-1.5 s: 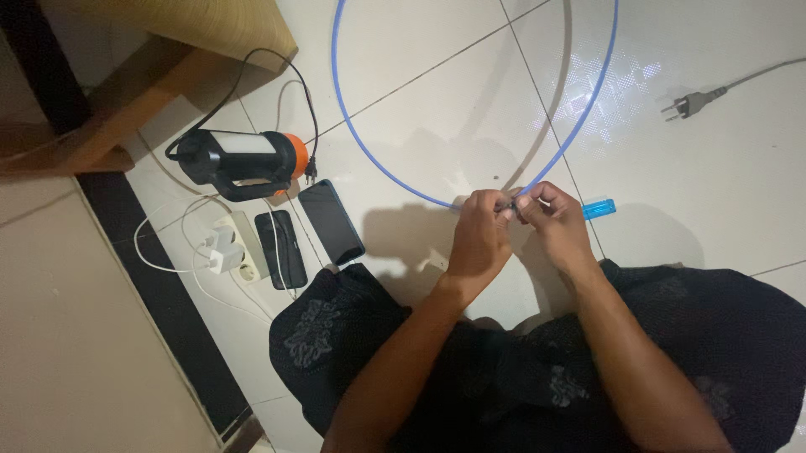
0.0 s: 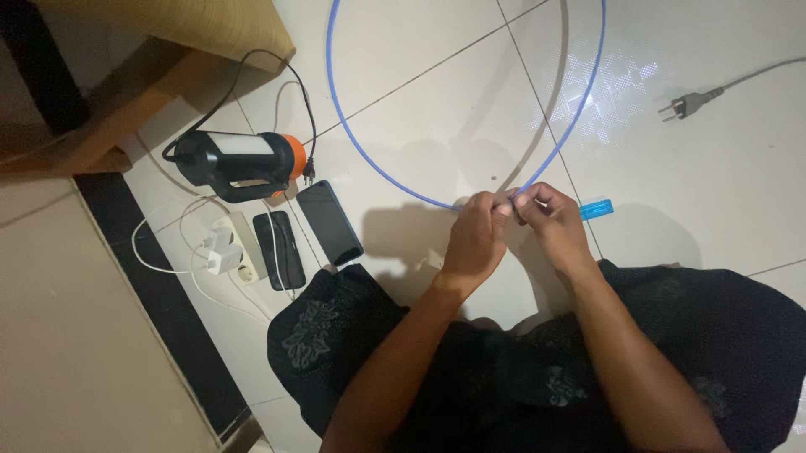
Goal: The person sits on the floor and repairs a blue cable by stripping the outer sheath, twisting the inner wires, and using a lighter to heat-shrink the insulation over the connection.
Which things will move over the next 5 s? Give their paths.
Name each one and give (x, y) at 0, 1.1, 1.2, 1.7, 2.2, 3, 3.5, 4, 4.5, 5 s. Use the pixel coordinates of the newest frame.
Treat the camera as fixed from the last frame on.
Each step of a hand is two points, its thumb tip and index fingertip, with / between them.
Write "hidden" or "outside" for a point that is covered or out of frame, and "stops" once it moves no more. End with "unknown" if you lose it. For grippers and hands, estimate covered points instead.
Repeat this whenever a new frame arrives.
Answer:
blue looped cable: (335, 101) outside outside (436, 7) (444, 81) (470, 96) (486, 46) outside outside outside
left hand: (506, 206)/(499, 206) (512, 210)/(500, 208) (508, 212)/(501, 208) (484, 240)/(482, 245) (485, 256)/(480, 263) (494, 240)/(488, 240) (481, 233)/(480, 230) (496, 226)/(491, 232) (503, 231)/(496, 228) (510, 243)/(503, 237)
right hand: (517, 196)/(513, 208) (521, 197)/(516, 205) (519, 199)/(514, 209) (496, 237)/(489, 244) (494, 245)/(487, 257) (504, 231)/(497, 242) (501, 238)/(497, 244) (508, 232)/(505, 238) (520, 226)/(515, 228) (521, 225)/(518, 231)

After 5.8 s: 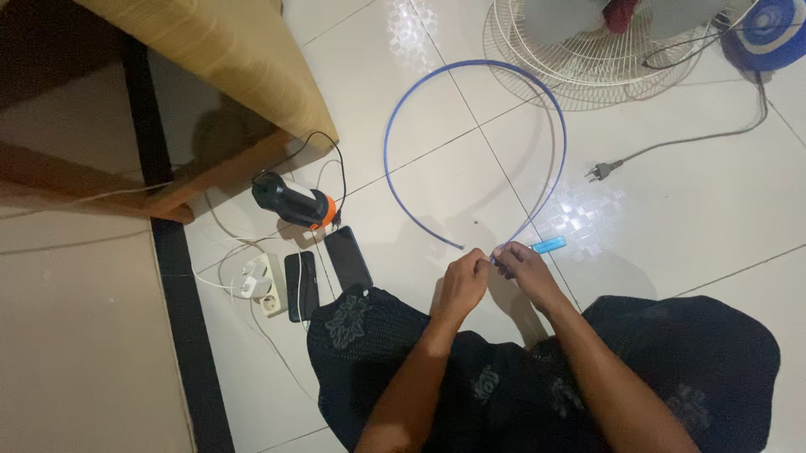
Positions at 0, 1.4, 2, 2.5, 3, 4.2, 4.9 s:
blue looped cable: (474, 63) (473, 59) (463, 63) (453, 70) (437, 86) (433, 58) (431, 65)
right hand: (497, 251)/(498, 264) (497, 252)/(493, 256) (501, 247)/(496, 247) (505, 222)/(501, 222) (504, 236)/(498, 244) (498, 244)/(495, 236) (493, 245)/(492, 237)

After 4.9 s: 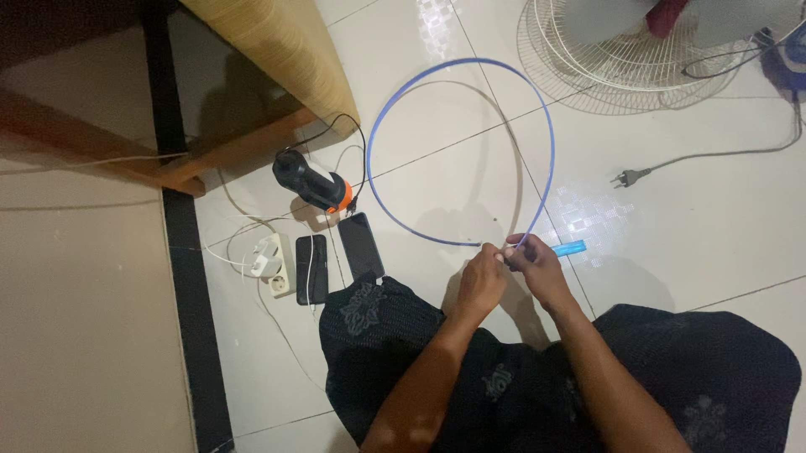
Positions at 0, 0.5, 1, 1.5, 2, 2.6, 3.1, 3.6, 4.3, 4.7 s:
right hand: (508, 248)/(508, 240) (509, 246)/(507, 245) (519, 243)/(513, 242) (516, 245)/(510, 243) (518, 244)/(512, 238) (515, 243)/(513, 238) (513, 248)/(516, 235) (515, 248)/(509, 240) (512, 253)/(509, 259) (511, 253)/(509, 252)

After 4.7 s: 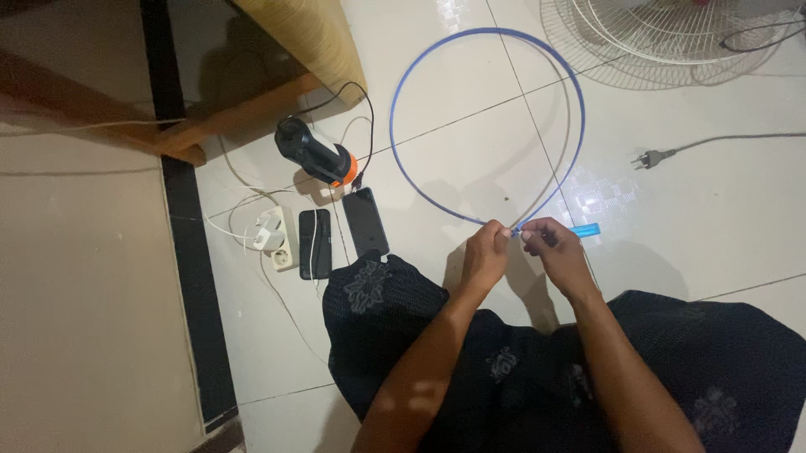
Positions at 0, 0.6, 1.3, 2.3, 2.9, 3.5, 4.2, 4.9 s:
blue looped cable: (486, 30) (489, 32) (497, 23) (464, 3) (474, 47) (475, 43) (480, 30) (482, 31)
right hand: (526, 234)/(524, 232) (531, 233)/(527, 238) (530, 229)/(524, 231) (554, 214)/(569, 198) (520, 239)/(519, 243) (523, 235)/(522, 240) (518, 239)/(516, 242) (525, 237)/(524, 238)

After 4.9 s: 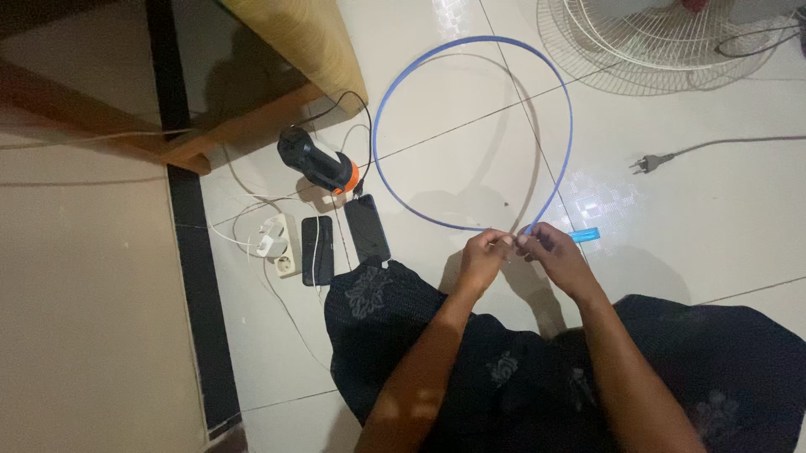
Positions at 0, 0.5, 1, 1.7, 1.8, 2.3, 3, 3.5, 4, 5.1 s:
blue looped cable: (472, 39) (462, 42) (447, 13) (466, 47) (467, 47) (438, 61) (438, 54) (440, 52) (453, 60) (498, 38)
left hand: (506, 243)/(510, 243) (515, 243)/(519, 231) (518, 244)/(522, 236) (523, 245)/(529, 232) (524, 246)/(525, 230) (528, 250)/(531, 235) (518, 244)/(519, 237) (518, 246)/(520, 238) (513, 240)/(516, 234) (503, 248)/(503, 252)
right hand: (522, 238)/(521, 239) (525, 245)/(524, 248) (528, 251)/(527, 248) (526, 262)/(532, 256) (519, 265)/(529, 261) (524, 266)/(535, 259) (526, 270)/(524, 254) (520, 276)/(511, 256) (550, 239)/(541, 253) (520, 243)/(516, 245)

